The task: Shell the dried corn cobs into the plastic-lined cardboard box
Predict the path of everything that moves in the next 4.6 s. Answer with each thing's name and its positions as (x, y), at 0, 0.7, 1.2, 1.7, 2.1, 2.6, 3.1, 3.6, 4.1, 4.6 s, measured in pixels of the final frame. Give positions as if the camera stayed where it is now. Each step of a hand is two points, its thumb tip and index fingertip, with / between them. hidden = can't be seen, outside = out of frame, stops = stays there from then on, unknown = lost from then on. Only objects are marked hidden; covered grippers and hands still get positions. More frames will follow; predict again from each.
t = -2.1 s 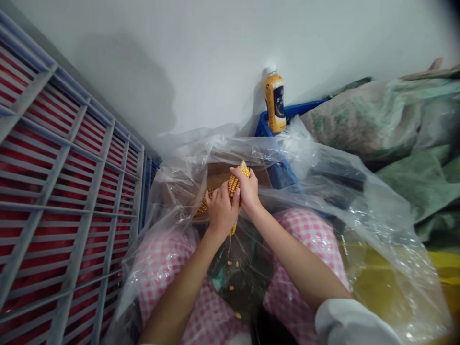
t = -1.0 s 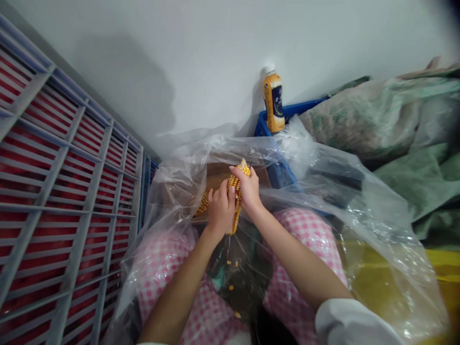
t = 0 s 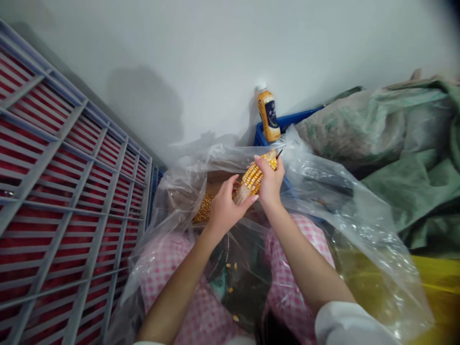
partly shelled yellow corn cob: (254, 177) (239, 194) stops
small green-handled pick tool: (279, 154) hidden hidden hidden hidden hidden hidden (261, 170) hidden hidden
left hand: (250, 196)/(239, 177) (241, 192)/(242, 191) (232, 181)/(235, 176) (247, 190)/(239, 189) (244, 190)/(243, 183) (243, 192)/(237, 189) (243, 194)/(237, 189) (235, 191)/(235, 186) (218, 192)/(218, 191) (220, 194)/(223, 193)
right hand: (257, 157)/(265, 159) (241, 166)/(247, 168) (242, 166)/(247, 168) (248, 166)/(249, 167) (246, 166)/(248, 168) (248, 166)/(250, 169) (247, 166)/(250, 168) (245, 168)/(250, 170) (239, 170)/(246, 172) (236, 171)/(244, 171)

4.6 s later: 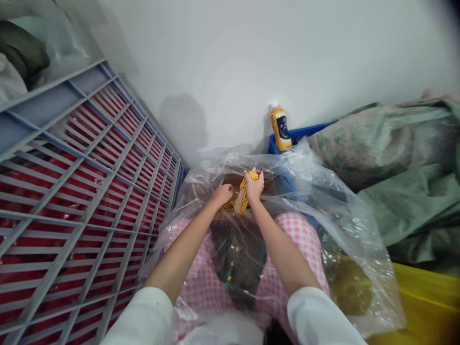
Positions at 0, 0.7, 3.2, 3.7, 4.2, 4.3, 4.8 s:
left hand: (231, 191)/(234, 191) (228, 332)/(236, 292) (239, 186)/(242, 191) (239, 191)/(241, 194) unknown

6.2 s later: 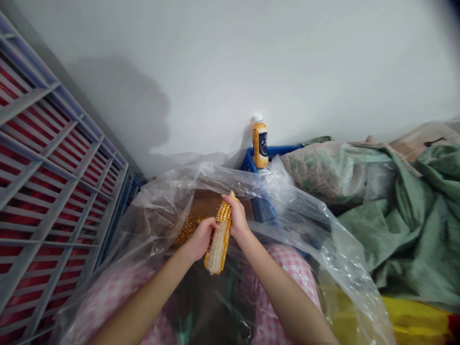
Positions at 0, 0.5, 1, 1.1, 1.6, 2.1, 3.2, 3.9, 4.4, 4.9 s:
partly shelled yellow corn cob: (220, 236) (226, 228) (232, 219) (230, 220) (220, 206) (208, 200) (208, 198) (207, 196) stops
small green-handled pick tool: hidden hidden hidden hidden (234, 204) (222, 198) (231, 193) (229, 195) (227, 199) (223, 204)
left hand: (218, 227)/(217, 228) (208, 212)/(214, 211) (214, 207)/(235, 233) (214, 208)/(237, 233) (203, 201)/(225, 212) (196, 194)/(203, 211) (196, 192)/(200, 209) (195, 197)/(196, 205) (196, 199)/(194, 208) (193, 197)/(190, 206)

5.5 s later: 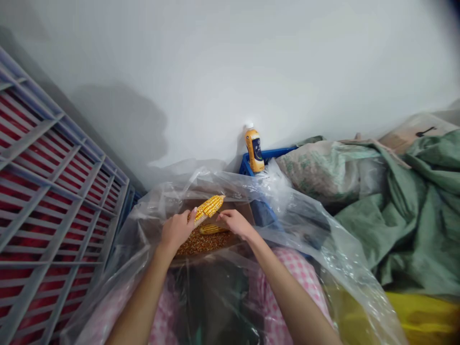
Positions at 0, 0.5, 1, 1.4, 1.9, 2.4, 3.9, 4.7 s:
left hand: (195, 210)/(190, 221) (191, 207)/(191, 217) (197, 212)/(195, 220) (200, 217)/(197, 223) (194, 210)/(192, 215) (198, 213)/(196, 219) (199, 210)/(200, 218) (198, 210)/(196, 220)
right hand: (221, 216)/(218, 222) (220, 212)/(217, 217) (229, 221)/(226, 220) (227, 221)/(223, 227) (224, 215)/(226, 220) (228, 216)/(229, 220) (228, 214)/(224, 219) (226, 221)/(226, 221)

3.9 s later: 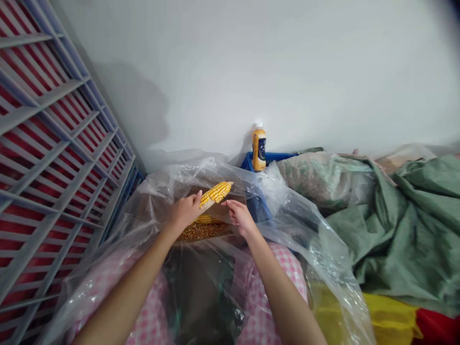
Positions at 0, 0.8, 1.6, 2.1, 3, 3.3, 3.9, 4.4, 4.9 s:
left hand: (201, 192)/(199, 202) (200, 192)/(195, 203) (200, 193)/(202, 211) (199, 192)/(204, 211) (205, 201)/(199, 210) (203, 201)/(201, 210) (203, 198)/(205, 216) (198, 191)/(202, 206) (203, 197)/(199, 207)
right hand: (227, 201)/(223, 205) (225, 207)/(224, 208) (223, 201)/(221, 209) (222, 196)/(221, 212) (229, 209)/(233, 217) (227, 206)/(228, 214) (225, 200)/(224, 213) (230, 197)/(231, 208) (231, 205)/(233, 214)

